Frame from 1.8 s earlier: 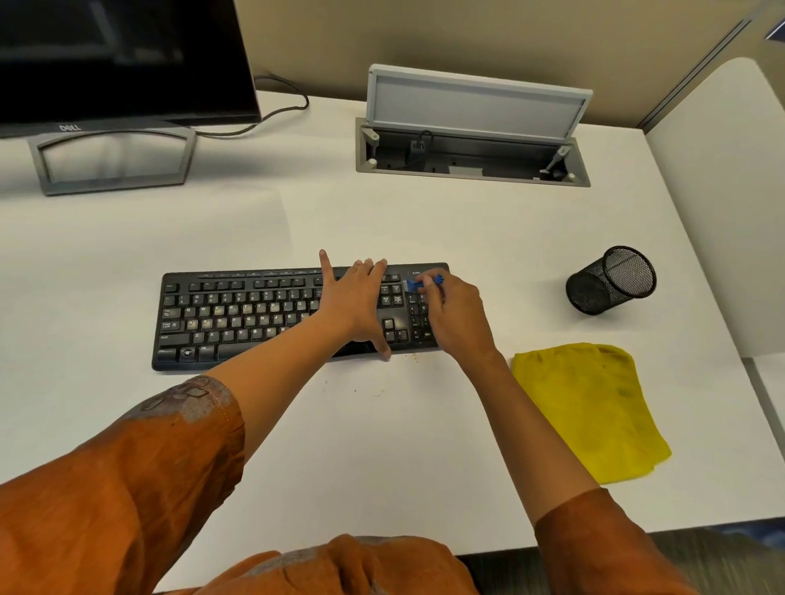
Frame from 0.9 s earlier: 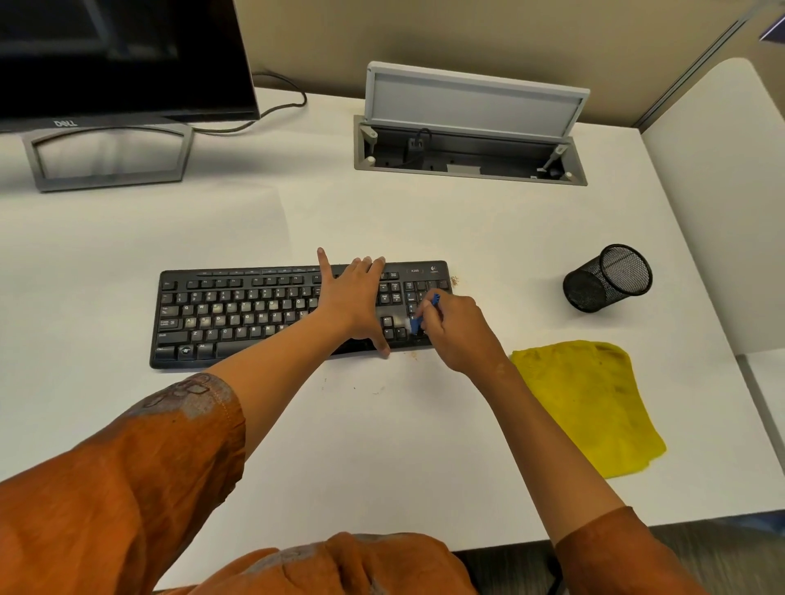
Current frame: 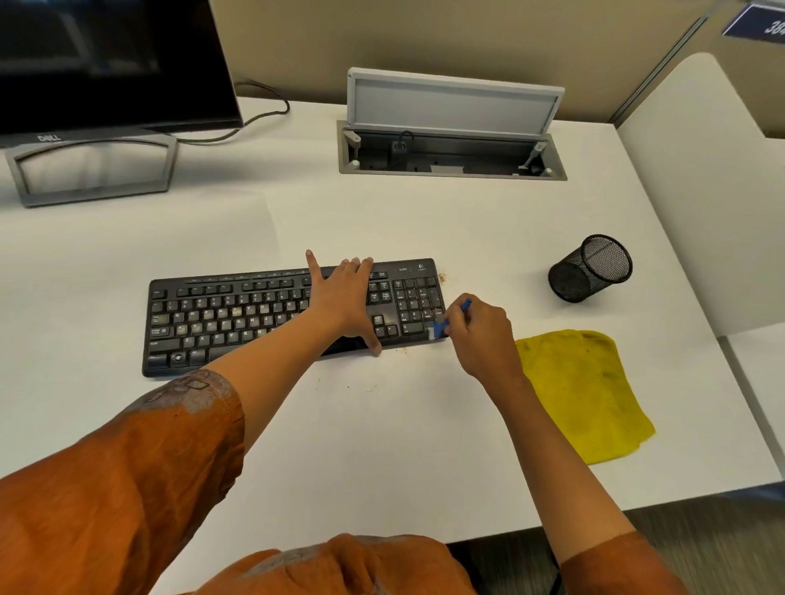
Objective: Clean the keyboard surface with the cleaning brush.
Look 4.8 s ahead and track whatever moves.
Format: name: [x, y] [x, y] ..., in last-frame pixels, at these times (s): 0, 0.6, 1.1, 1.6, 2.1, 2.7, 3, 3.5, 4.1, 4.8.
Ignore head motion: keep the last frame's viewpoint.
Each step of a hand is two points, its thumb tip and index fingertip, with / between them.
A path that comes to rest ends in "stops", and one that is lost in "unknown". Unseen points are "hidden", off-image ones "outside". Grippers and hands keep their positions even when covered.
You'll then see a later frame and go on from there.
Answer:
small blue cleaning brush: [450, 317] [443, 310] [443, 316] [433, 284] [435, 301] [444, 272] [440, 275] [429, 265] [444, 277] [453, 285]
right hand: [458, 306]/[449, 319] [449, 305]/[439, 316] [452, 298]/[441, 312] [438, 275]/[430, 288] [440, 276]/[436, 297] [446, 263]/[442, 272] [446, 267]/[441, 276] [438, 258]/[433, 271] [448, 265]/[441, 280] [459, 278]/[451, 287]

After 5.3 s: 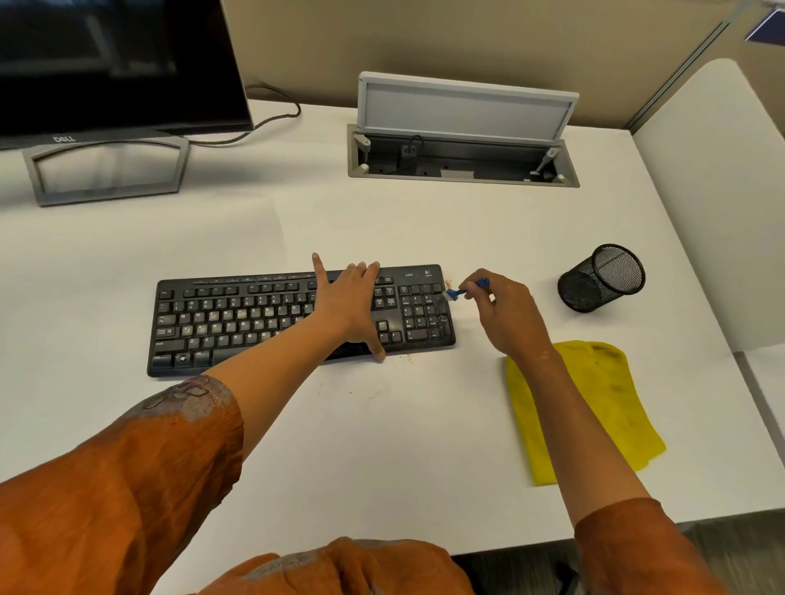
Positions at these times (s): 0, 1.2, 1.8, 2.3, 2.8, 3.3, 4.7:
small blue cleaning brush: [466, 288] [454, 300] [458, 317] [464, 311] [460, 314] [453, 289] [468, 283]
right hand: [470, 283]/[462, 292] [467, 290]/[462, 299] [467, 304]/[459, 316] [474, 301]/[463, 312] [467, 298]/[460, 313] [461, 279]/[450, 294] [478, 275]/[464, 287]

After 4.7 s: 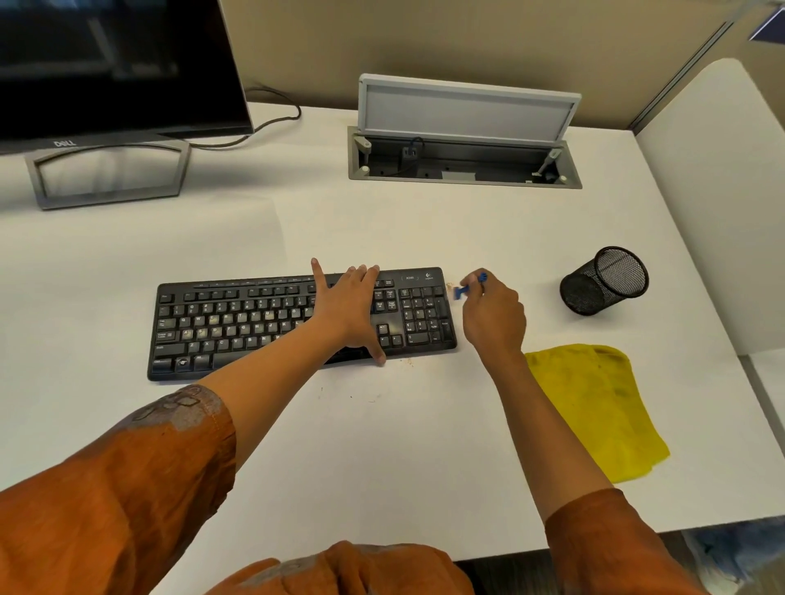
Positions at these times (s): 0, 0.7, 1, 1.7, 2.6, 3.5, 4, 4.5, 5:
small blue cleaning brush: [469, 286] [440, 289] [443, 312] [449, 310] [448, 334] [437, 351] [439, 359] [450, 348] [434, 309]
right hand: [479, 278]/[465, 290] [448, 277]/[442, 294] [452, 291]/[449, 309] [456, 299]/[445, 311] [455, 318]/[447, 335] [442, 346]/[431, 350] [445, 359]/[435, 359] [467, 342]/[457, 346] [442, 305]/[434, 303]

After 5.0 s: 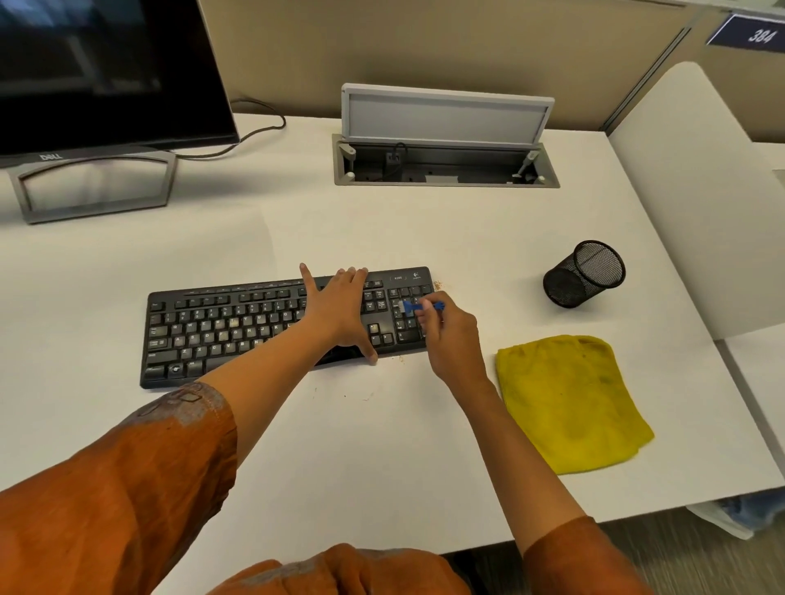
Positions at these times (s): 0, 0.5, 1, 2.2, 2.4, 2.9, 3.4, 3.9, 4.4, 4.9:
small blue cleaning brush: [422, 305] [415, 305] [421, 316] [430, 271] [441, 290] [446, 305] [460, 306] [469, 312] [452, 327] [444, 314]
right hand: [429, 302]/[422, 300] [420, 300]/[417, 305] [425, 299]/[422, 313] [440, 260]/[427, 276] [451, 274]/[440, 295] [455, 287]/[445, 306] [471, 296]/[453, 309] [473, 300]/[458, 311] [458, 307]/[451, 329] [451, 295]/[443, 317]

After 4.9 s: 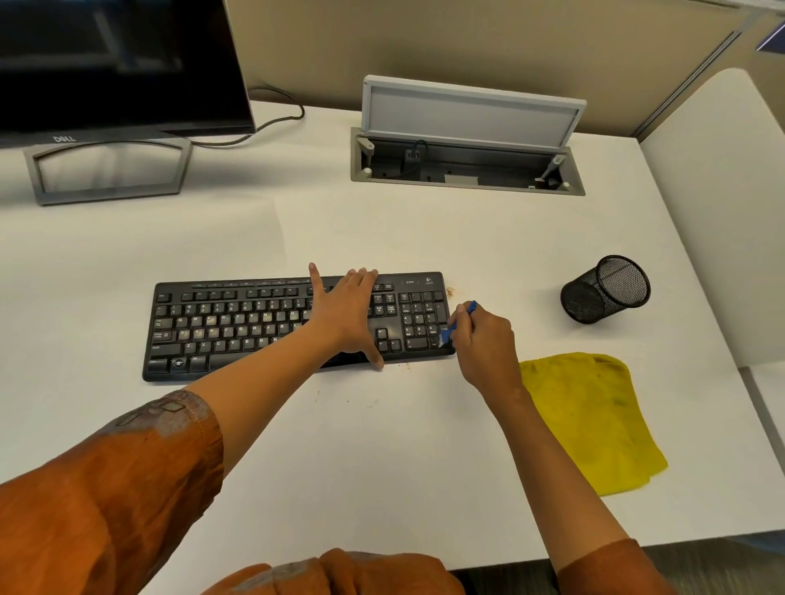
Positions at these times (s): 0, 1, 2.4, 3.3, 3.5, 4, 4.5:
small blue cleaning brush: [456, 324] [476, 293] [437, 297] [434, 275] [427, 286] [432, 309] [411, 319]
left hand: [385, 364]/[371, 267] [385, 364]/[370, 267] [386, 365]/[371, 267] [386, 364]/[370, 267] [385, 364]/[369, 266] [386, 365]/[369, 267] [366, 369]/[357, 258]
right hand: [465, 305]/[454, 327] [484, 284]/[470, 291] [442, 289]/[435, 295] [445, 264]/[437, 273] [436, 276]/[431, 287] [440, 299]/[433, 311] [422, 313]/[413, 317]

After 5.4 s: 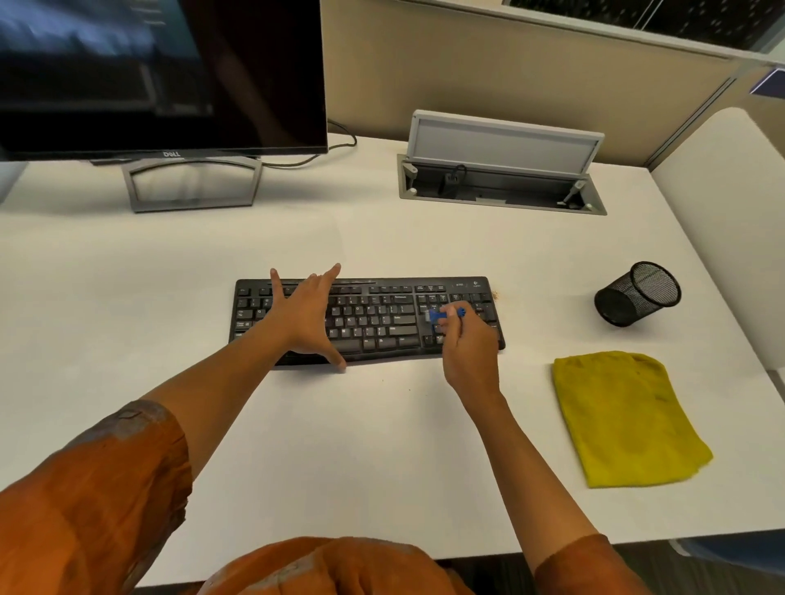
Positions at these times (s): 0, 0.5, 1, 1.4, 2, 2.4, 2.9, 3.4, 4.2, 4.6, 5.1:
small blue cleaning brush: [445, 314] [449, 334] [438, 314] [436, 264] [379, 279] [377, 275] [330, 285] [289, 324] [265, 352] [289, 338] [287, 335]
left hand: [351, 365]/[336, 263] [347, 365]/[334, 266] [346, 366]/[333, 268] [345, 366]/[332, 271] [289, 369]/[263, 270] [252, 368]/[240, 275] [247, 367]/[243, 276] [241, 368]/[245, 280] stops
right hand: [455, 311]/[443, 319] [461, 327]/[448, 339] [450, 294]/[440, 315] [445, 257]/[431, 266] [385, 271]/[378, 284] [376, 269]/[374, 288] [333, 278]/[331, 296] [294, 316]/[282, 329] [273, 331]/[271, 350] [291, 329]/[290, 346] [290, 326]/[290, 346]

